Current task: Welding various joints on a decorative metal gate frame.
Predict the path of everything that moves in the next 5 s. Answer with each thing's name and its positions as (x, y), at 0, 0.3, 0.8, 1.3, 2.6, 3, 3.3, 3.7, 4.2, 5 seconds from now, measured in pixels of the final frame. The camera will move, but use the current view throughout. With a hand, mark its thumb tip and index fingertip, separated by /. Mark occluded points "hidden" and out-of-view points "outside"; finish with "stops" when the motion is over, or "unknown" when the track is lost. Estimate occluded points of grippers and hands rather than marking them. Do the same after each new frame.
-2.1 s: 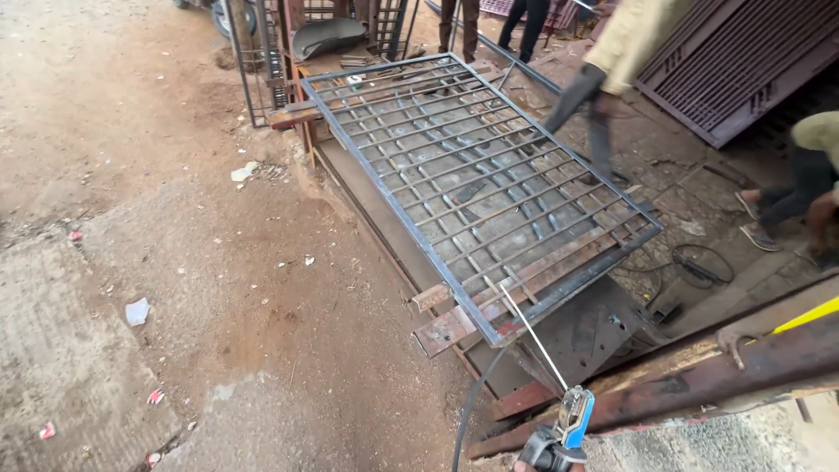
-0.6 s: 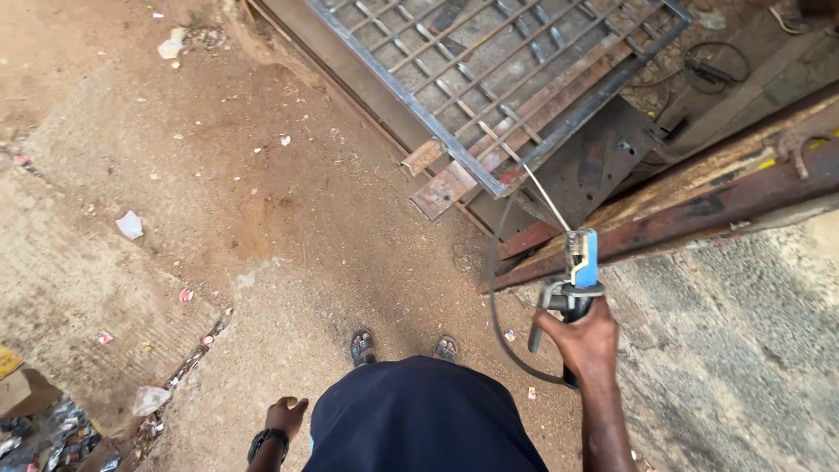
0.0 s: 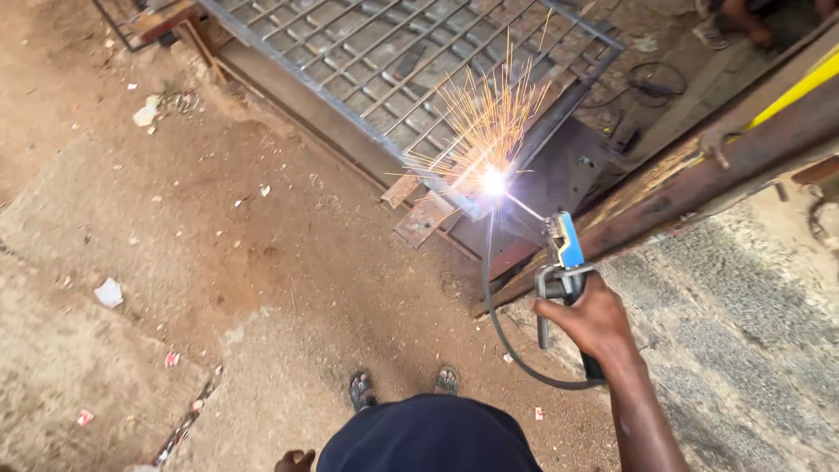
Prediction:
blue and black electrode holder with welding rod: (569, 269) (578, 268) (562, 311) (551, 306) (548, 311) stops
long dark grey welding cable: (494, 319) (498, 318) (488, 327) (487, 322) (490, 335) (491, 333) (482, 332) (485, 331) stops
left hand: (315, 447)/(298, 450) (317, 446)/(300, 454) (305, 451)/(291, 455) (339, 366)/(336, 362) (456, 192)/(498, 211) (455, 189)/(496, 207) (400, 168)/(434, 169) (427, 173)/(475, 188) (458, 210)/(495, 219) (451, 205)/(484, 216)
right hand: (537, 307)/(567, 286) (544, 307)/(574, 283) (531, 344)/(563, 319) (523, 343)/(550, 317) stops

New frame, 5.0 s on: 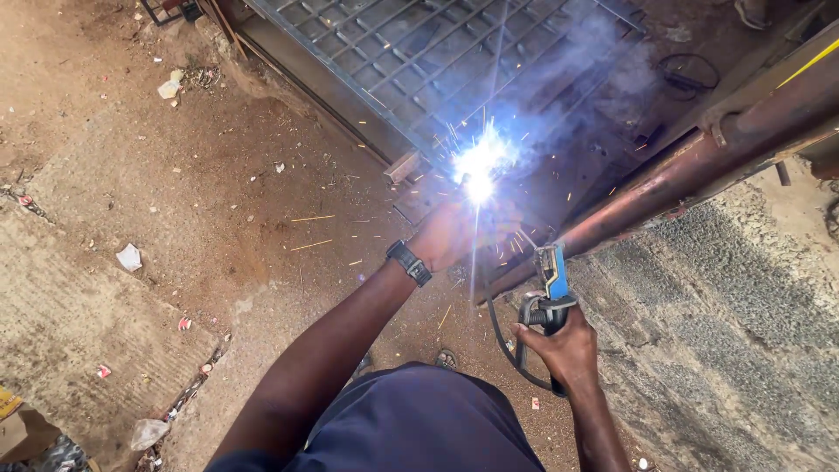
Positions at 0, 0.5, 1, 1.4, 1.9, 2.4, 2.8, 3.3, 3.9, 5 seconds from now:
blue and black electrode holder with welding rod: (553, 300) (554, 300) (558, 300) (557, 300) (558, 301) (559, 300) (499, 273) (447, 250) stops
long dark grey welding cable: (493, 319) (491, 317) (493, 317) (492, 320) (492, 324) (489, 326) (488, 347) (466, 341) stops
left hand: (461, 186)/(494, 199) (458, 193)/(494, 202) (404, 148)/(450, 156) (472, 183)/(515, 212) (467, 178)/(512, 208) (466, 176)/(512, 207) (388, 144)/(447, 154) (346, 121)/(416, 134) (392, 129)/(450, 160) (387, 124)/(446, 154)
right hand: (519, 329)/(552, 307) (520, 330)/(549, 309) (528, 328)/(555, 311) (523, 328)/(549, 310) (525, 328)/(551, 310) (527, 328)/(550, 307) (487, 300)/(496, 291) (434, 271)/(451, 260) (434, 267)/(461, 248) (434, 269)/(466, 247)

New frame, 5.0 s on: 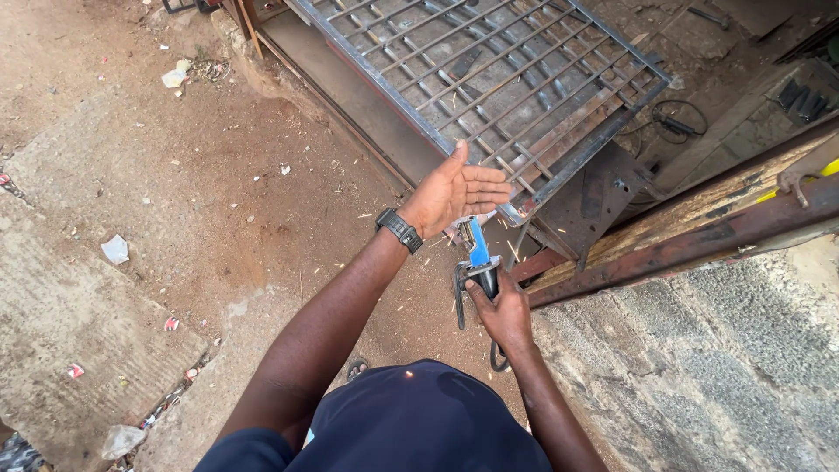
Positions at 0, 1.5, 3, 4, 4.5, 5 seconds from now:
blue and black electrode holder with welding rod: (480, 265) (492, 267) (492, 267) (524, 256) (499, 254) (494, 250)
long dark grey welding cable: (494, 363) (497, 365) (498, 366) (473, 351) (498, 360) (495, 360)
left hand: (456, 142)/(503, 176) (466, 144)/(512, 183) (467, 146)/(512, 182) (391, 124)/(439, 137) (397, 131)/(444, 146) (457, 155)/(500, 190)
right hand: (470, 285)/(499, 266) (478, 288)/(511, 266) (480, 285)/(499, 273) (505, 273)/(516, 266) (487, 276)/(500, 270) (480, 269)/(505, 254)

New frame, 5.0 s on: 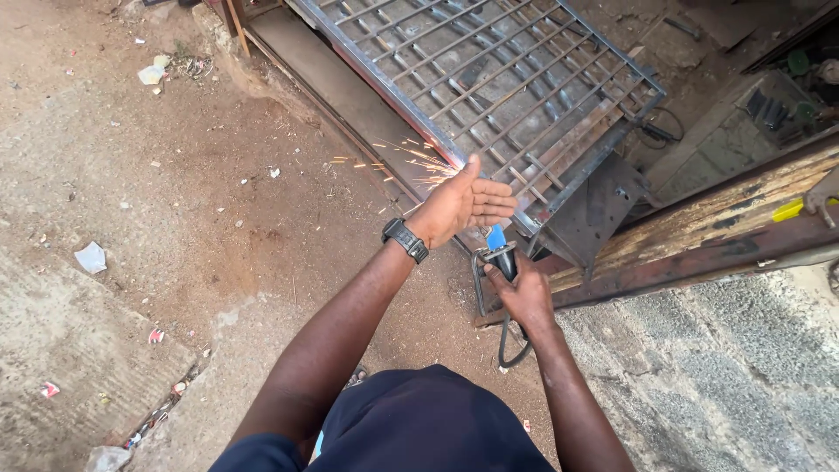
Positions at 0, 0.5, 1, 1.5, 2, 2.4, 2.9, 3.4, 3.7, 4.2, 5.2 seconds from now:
left hand: (470, 157)/(509, 192) (466, 159)/(508, 191) (467, 157)/(507, 189) (469, 158)/(512, 191) (469, 159)/(511, 190) (471, 162)/(512, 197) (472, 162)/(514, 197) (475, 163)/(516, 198) (476, 163)/(518, 198) (475, 165)/(515, 198) (435, 150)/(483, 164)
right hand: (486, 270)/(509, 255) (485, 270)/(509, 259) (488, 272)/(513, 255) (494, 273)/(526, 251) (498, 273)/(516, 267) (498, 273)/(520, 261) (495, 275)/(528, 252) (491, 276)/(526, 253) (493, 276)/(527, 251) (492, 274)/(521, 254) (497, 278)/(507, 263)

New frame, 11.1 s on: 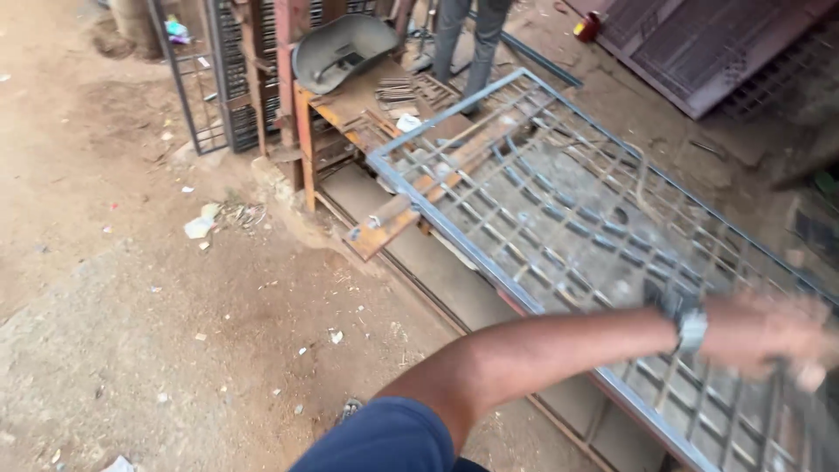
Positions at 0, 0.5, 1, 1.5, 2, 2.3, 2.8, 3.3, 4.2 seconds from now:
blue and black electrode holder with welding rod: hidden hidden hidden (627, 168) (454, 294) (427, 288) (421, 276) (412, 265) (414, 250)
long dark grey welding cable: (682, 249) (473, 333) (441, 336) (424, 316) (508, 253) (504, 258) (501, 258) (493, 256) (489, 252)
left hand: (762, 371)/(823, 349) (434, 375)/(426, 386) (340, 387)/(349, 379) (232, 392)/(232, 386) (227, 360)/(229, 355) (280, 289)/(285, 285) (300, 280)/(307, 279) (351, 210)/(371, 208) (344, 168)/(365, 178)

